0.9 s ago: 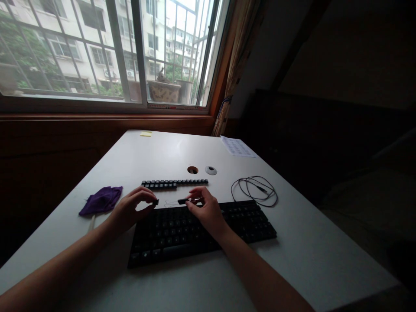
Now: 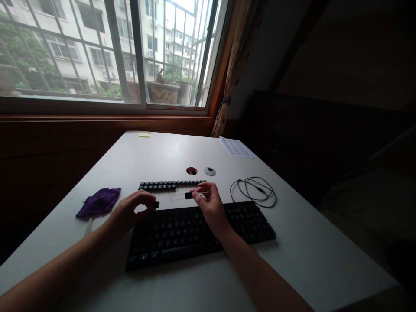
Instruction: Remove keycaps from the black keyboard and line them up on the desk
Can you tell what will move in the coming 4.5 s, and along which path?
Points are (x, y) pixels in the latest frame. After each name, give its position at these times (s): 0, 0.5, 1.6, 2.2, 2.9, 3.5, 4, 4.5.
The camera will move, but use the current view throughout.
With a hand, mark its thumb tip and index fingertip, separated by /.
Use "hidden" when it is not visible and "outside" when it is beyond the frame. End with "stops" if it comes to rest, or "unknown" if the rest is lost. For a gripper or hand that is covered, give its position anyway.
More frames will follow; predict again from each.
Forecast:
wire keycap puller: (190, 195) (195, 194) (182, 211) (176, 216) (185, 212) (194, 205) hidden hidden
black keycap: (156, 205) (157, 206) (158, 213) (163, 217) (177, 212) (183, 204) (188, 197) (182, 192)
left hand: (153, 208)/(156, 202) (154, 210)/(153, 206) (157, 216)/(156, 216) (159, 222)/(159, 223) (158, 220)/(161, 220) (157, 221)/(156, 226) stops
right hand: (195, 193)/(200, 187) (198, 191)/(206, 183) (177, 212)/(175, 210) (168, 223)/(167, 217) (178, 215)/(177, 211) (188, 206)/(185, 203) (192, 199)/(191, 196) (185, 193)/(184, 191)

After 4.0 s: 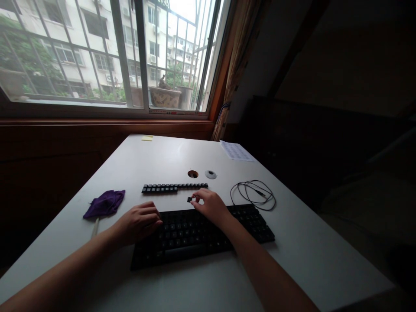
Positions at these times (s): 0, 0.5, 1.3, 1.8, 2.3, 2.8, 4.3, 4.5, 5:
black keycap: (190, 199) (183, 194) (183, 193) (180, 189) stops
right hand: (193, 202)/(192, 199) (187, 196)/(185, 194) (190, 199)/(183, 193) (188, 196)/(181, 190) (187, 195)/(180, 189) (187, 196)/(180, 189) (181, 196)/(175, 187) stops

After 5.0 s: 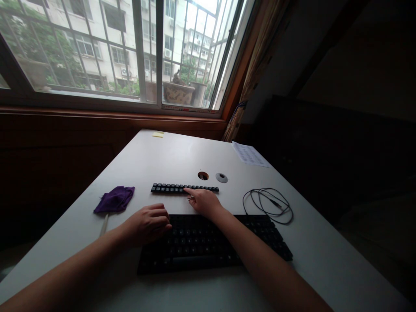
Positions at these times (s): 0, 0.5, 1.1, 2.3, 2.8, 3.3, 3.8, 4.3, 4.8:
right hand: (192, 199)/(185, 189) (196, 196)/(190, 189) (197, 192)/(192, 187) (216, 203)/(219, 209) (212, 209)/(214, 214) (210, 208)/(216, 217) (213, 205)/(216, 220) stops

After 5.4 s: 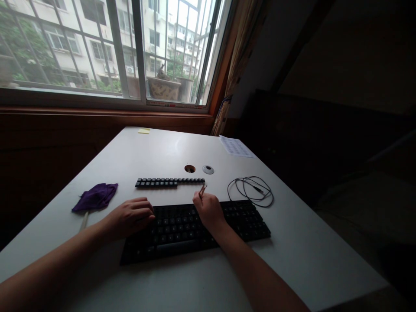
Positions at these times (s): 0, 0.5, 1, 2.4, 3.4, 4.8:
wire keycap puller: (200, 198) (197, 197) (196, 194) (184, 205) (178, 215) (171, 229)
black keycap: (192, 218) (192, 218) (192, 218) (163, 209) (161, 215) (157, 218)
left hand: (153, 217)/(151, 222) (153, 217)/(151, 222) (153, 217)/(151, 222) (158, 219)/(163, 207) (158, 219)/(159, 213) (155, 217)/(155, 216)
right hand: (196, 193)/(198, 206) (193, 196)/(195, 208) (193, 194)/(194, 205) (176, 205)/(175, 213) (167, 223)/(167, 219) (167, 232)/(165, 226)

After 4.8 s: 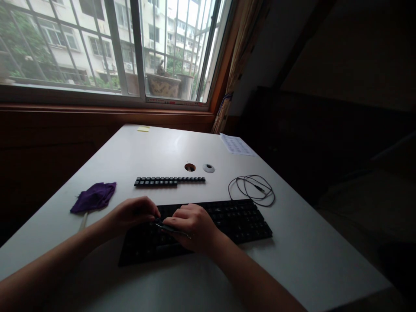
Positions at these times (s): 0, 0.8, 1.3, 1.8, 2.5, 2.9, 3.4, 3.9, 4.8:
wire keycap puller: (171, 229) (167, 237) (167, 233) (165, 230) (175, 221) (176, 214) (182, 211) (174, 226) (172, 226)
black keycap: (157, 218) (155, 222) (156, 219) (157, 213) (156, 209) (155, 207) (153, 207) (156, 214) (159, 218)
left hand: (154, 217)/(154, 216) (152, 220)/(151, 219) (154, 218)/(152, 217) (154, 213)/(152, 214) (152, 212)/(150, 211) (151, 211)/(151, 209) (151, 210)/(153, 207) (155, 219)/(153, 207) (155, 221)/(151, 212)
right hand: (167, 233)/(165, 226) (169, 231)/(167, 228) (173, 232)/(168, 226) (170, 231)/(168, 226) (170, 220)/(176, 223) (181, 215)/(179, 217) (180, 212)/(181, 210) (175, 217)/(161, 213) (162, 226)/(163, 218)

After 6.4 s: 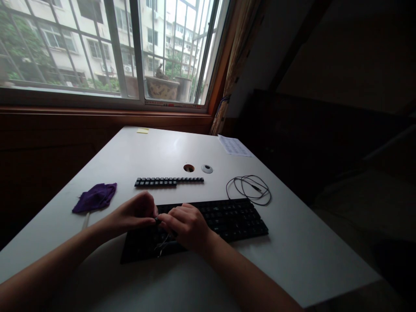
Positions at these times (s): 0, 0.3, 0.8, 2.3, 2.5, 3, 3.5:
wire keycap puller: (170, 234) (170, 234) (170, 235) (171, 234) (171, 233) (174, 225) (193, 191)
black keycap: (157, 221) (158, 220) (157, 222) (157, 221) (157, 221) (160, 215) (184, 194)
left hand: (153, 221)/(150, 212) (154, 220)/(150, 211) (153, 221)/(148, 213) (153, 221)/(152, 216) (153, 221)/(151, 217) (153, 212)/(155, 213) (127, 181)/(128, 181)
right hand: (162, 224)/(158, 218) (163, 223)/(159, 218) (162, 224)/(158, 219) (163, 223)/(157, 217) (162, 224)/(157, 217) (163, 220)/(161, 213) (186, 195)/(186, 192)

